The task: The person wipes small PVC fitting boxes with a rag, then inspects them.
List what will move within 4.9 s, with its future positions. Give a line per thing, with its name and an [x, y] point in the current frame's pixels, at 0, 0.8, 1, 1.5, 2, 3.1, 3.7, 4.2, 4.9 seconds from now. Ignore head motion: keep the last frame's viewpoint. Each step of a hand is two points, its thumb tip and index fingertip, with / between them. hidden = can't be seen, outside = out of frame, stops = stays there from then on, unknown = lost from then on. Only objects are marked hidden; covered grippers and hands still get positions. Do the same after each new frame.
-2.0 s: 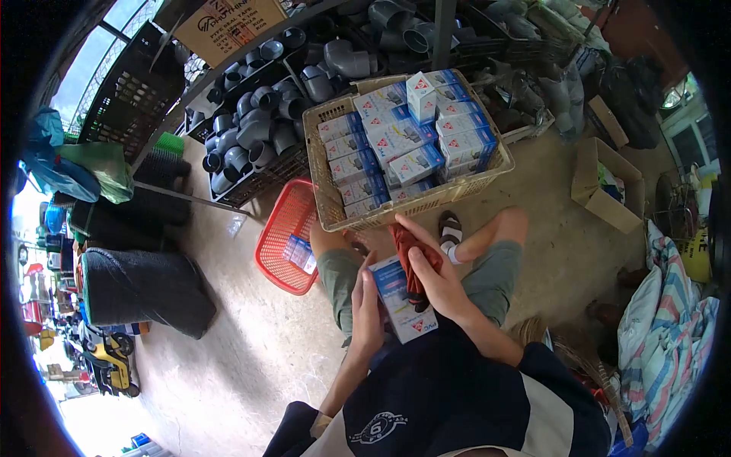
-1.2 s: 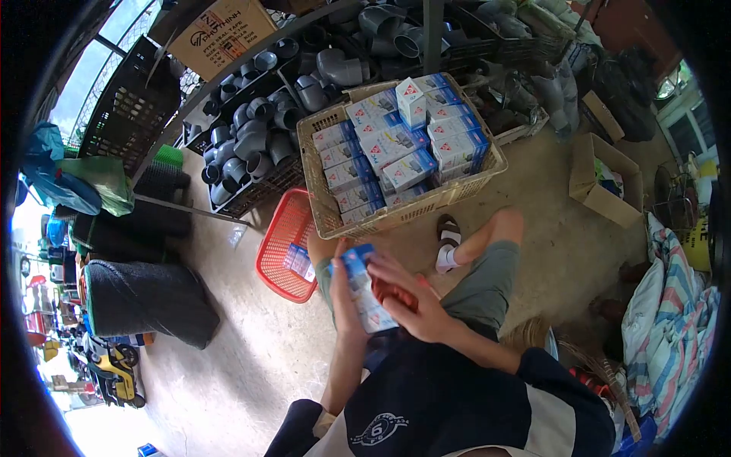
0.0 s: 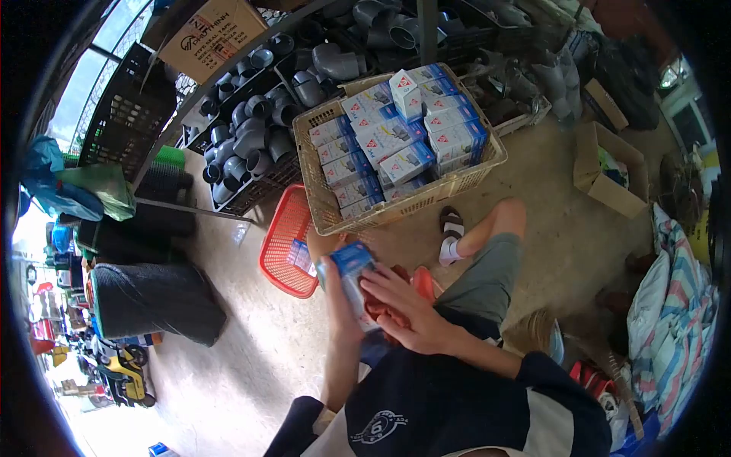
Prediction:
red rag: [387, 306] [401, 283] [403, 268] [421, 274] [397, 295] [398, 265] [387, 298] [399, 290] [421, 279]
small white and blue PVC box: [355, 283] [389, 299] [400, 300] [396, 299] [372, 300] [365, 281] [376, 255] [375, 290] [274, 267]
left hand: [331, 264]/[360, 247] [424, 305]/[354, 242] [419, 315]/[367, 253] [416, 320]/[377, 261] [348, 268]/[368, 247] [346, 277]/[369, 259] [349, 275]/[382, 260] [372, 297]/[387, 275] [270, 273]/[277, 268]
right hand: [379, 314]/[365, 275] [395, 296]/[374, 266] [387, 276]/[377, 258] [416, 255]/[390, 245] [391, 303]/[377, 261] [393, 264]/[395, 219] [383, 309]/[366, 279] [387, 292]/[378, 257] [419, 262]/[416, 266]

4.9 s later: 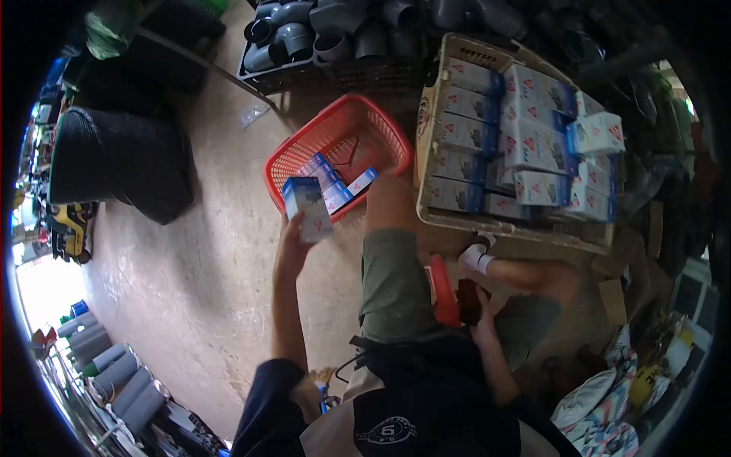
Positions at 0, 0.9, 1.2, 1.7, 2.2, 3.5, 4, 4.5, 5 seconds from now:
red rag: [468, 302] [472, 305] [470, 304] [468, 305] [465, 296] [478, 275] [486, 278] [545, 377] [535, 347]
small white and blue PVC box: [307, 208] [355, 155] [359, 167] [358, 166] [357, 163] hidden hidden hidden hidden
small white and blue PVC box: [540, 189] [540, 189] [540, 189] [540, 189] [540, 189] [544, 187] [554, 236] [465, 344] [463, 350]
left hand: [297, 213]/[304, 204] [358, 166]/[349, 159] [358, 175]/[354, 163] [360, 178]/[353, 163] [345, 189]/[344, 181] [547, 213]/[547, 177] [560, 269]/[567, 211] [466, 342]/[486, 299] [468, 337]/[479, 309]
right hand: [479, 288]/[467, 283] [464, 296]/[467, 293] [472, 288]/[466, 292] [473, 290]/[465, 294] [480, 282]/[466, 281] [499, 270]/[484, 260] [505, 272]/[493, 263] [532, 391]/[560, 350] [513, 368]/[536, 334]

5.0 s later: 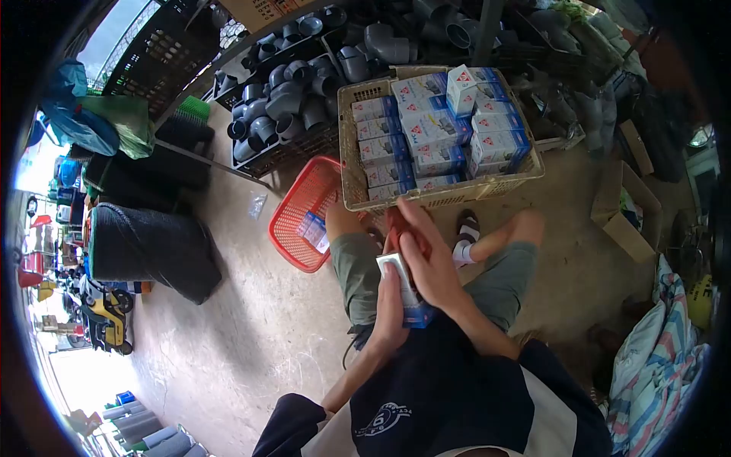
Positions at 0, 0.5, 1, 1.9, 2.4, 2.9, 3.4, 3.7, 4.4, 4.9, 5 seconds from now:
red rag: [404, 234] [404, 274] [412, 260] [409, 273] [400, 294] [436, 283] [453, 272] [421, 287] [439, 235] [440, 279] [427, 284]
small white and blue PVC box: [404, 290] [379, 251] [376, 259] [361, 263] [347, 260] [378, 270] [405, 268] [379, 250] [411, 287] [389, 257] [378, 262]
left hand: [383, 264]/[402, 251] [371, 250]/[366, 222] [361, 250]/[346, 219] [321, 251]/[346, 230] [342, 250]/[361, 235] [393, 251]/[370, 221] [420, 260]/[428, 245] [367, 247]/[408, 244] [411, 272]/[405, 253] [359, 237]/[375, 220] [355, 238]/[376, 216]
right hand: [396, 257]/[393, 221] [391, 279]/[384, 238] [398, 262]/[391, 232] [395, 274]/[392, 233] [391, 306]/[387, 260] [426, 274]/[408, 256] [437, 280]/[441, 231] [410, 312]/[405, 269] [426, 249]/[423, 212] [427, 280]/[425, 246] [417, 294]/[422, 245]

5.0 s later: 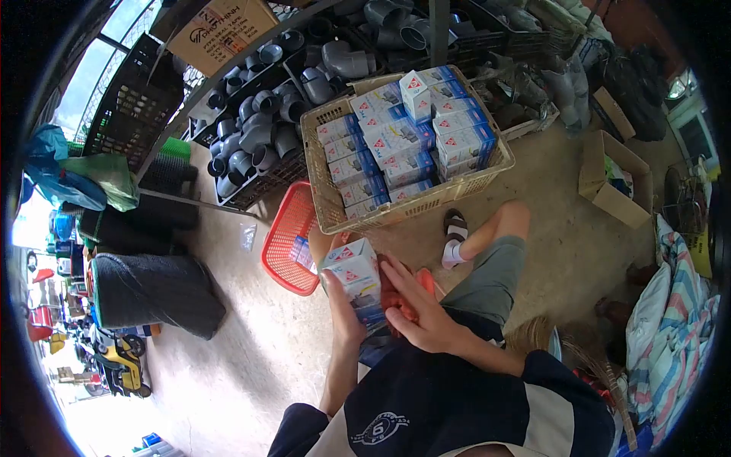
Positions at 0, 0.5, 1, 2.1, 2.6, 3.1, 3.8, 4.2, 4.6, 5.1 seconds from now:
red rag: [395, 299] [390, 308] [411, 300] [408, 279] [378, 287] [392, 304] [383, 302] [381, 302] [451, 268] [434, 283]
small white and blue PVC box: [356, 281] [353, 284] [377, 303] [387, 293] [390, 322] [331, 300] [337, 280] [331, 258] [288, 296] [308, 241]
left hand: [320, 266]/[340, 241] [332, 277]/[348, 260] [393, 306]/[366, 277] [379, 299]/[365, 270] [356, 285]/[382, 270] [290, 294]/[324, 271] [308, 278]/[333, 259] [319, 266]/[331, 248] [274, 298]/[274, 302] [307, 243]/[303, 245]
right hand: [387, 309]/[385, 263] [382, 325]/[369, 284] [403, 312]/[382, 271] [407, 265]/[385, 247] [368, 302]/[354, 265] [403, 281]/[375, 282] [379, 311]/[366, 273] [371, 314]/[361, 282] [456, 249]/[453, 251] [428, 265]/[435, 270]

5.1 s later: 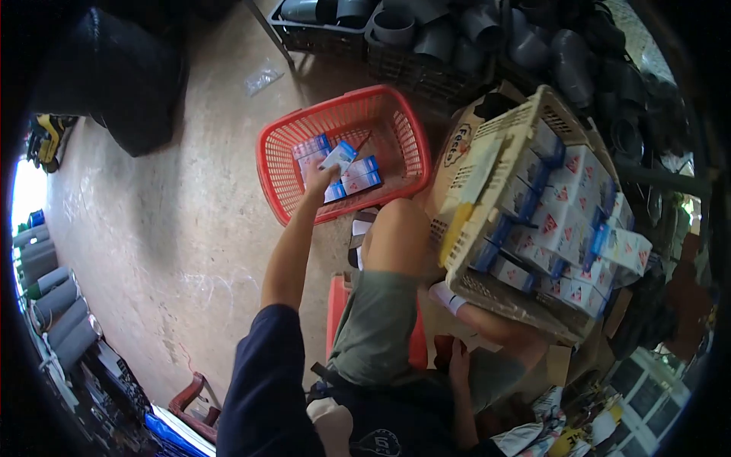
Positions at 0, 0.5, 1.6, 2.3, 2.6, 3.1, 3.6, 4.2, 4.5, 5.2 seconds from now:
red rag: [444, 352] [440, 350] [434, 348] [442, 355] [439, 353] [427, 336] [431, 334] [434, 332] [427, 338] [427, 343]
small white and blue PVC box: [337, 160] [354, 151] [395, 169] hidden hidden hidden hidden hidden hidden hidden
larger white and blue PVC valve box: [623, 248] [623, 248] [623, 248] [623, 248] [629, 251] [548, 406] outside outside outside [473, 442]
left hand: [337, 165]/[328, 160] [350, 156]/[351, 141] [347, 217]/[351, 210] [561, 268]/[591, 231] [625, 287]/[655, 263] [546, 427]/[578, 417] outside outside/[528, 452] outside/[529, 447] [480, 442]/[515, 434]
right hand: [457, 338]/[451, 336] [453, 335]/[448, 336] [446, 331]/[435, 333] [460, 343]/[443, 336] [456, 342]/[441, 333] [440, 323]/[432, 316] [445, 325]/[435, 317] [447, 332]/[436, 323] stops

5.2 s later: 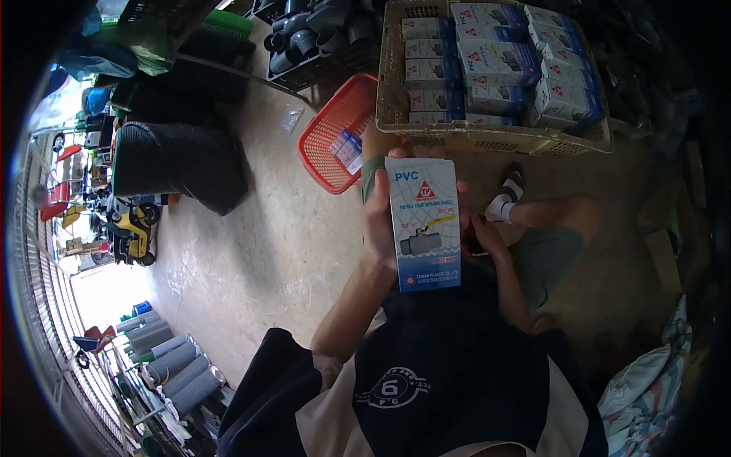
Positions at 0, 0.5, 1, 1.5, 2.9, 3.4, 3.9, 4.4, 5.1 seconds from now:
red rag: [468, 238] [470, 238] [468, 234] [520, 262] [482, 313] [457, 224] [445, 233] [430, 243] [461, 239]
larger white and blue PVC valve box: [425, 223] [421, 230] [416, 230] [418, 262] [420, 270] [421, 270] [413, 233] [387, 199] [419, 220]
left hand: [363, 167]/[397, 151] [363, 174]/[395, 166] [361, 175]/[392, 164] [391, 208]/[438, 182] [441, 288]/[438, 229] [433, 173]/[439, 179] [381, 177]/[418, 176] [343, 171]/[377, 169] [424, 218]/[420, 194]
right hand: [473, 211]/[471, 219] [474, 211]/[471, 219] [475, 210]/[474, 215] [517, 232]/[498, 200] [445, 317]/[450, 265] [408, 298]/[411, 224] [411, 290]/[410, 217] [406, 282]/[409, 214] [462, 205]/[447, 177]

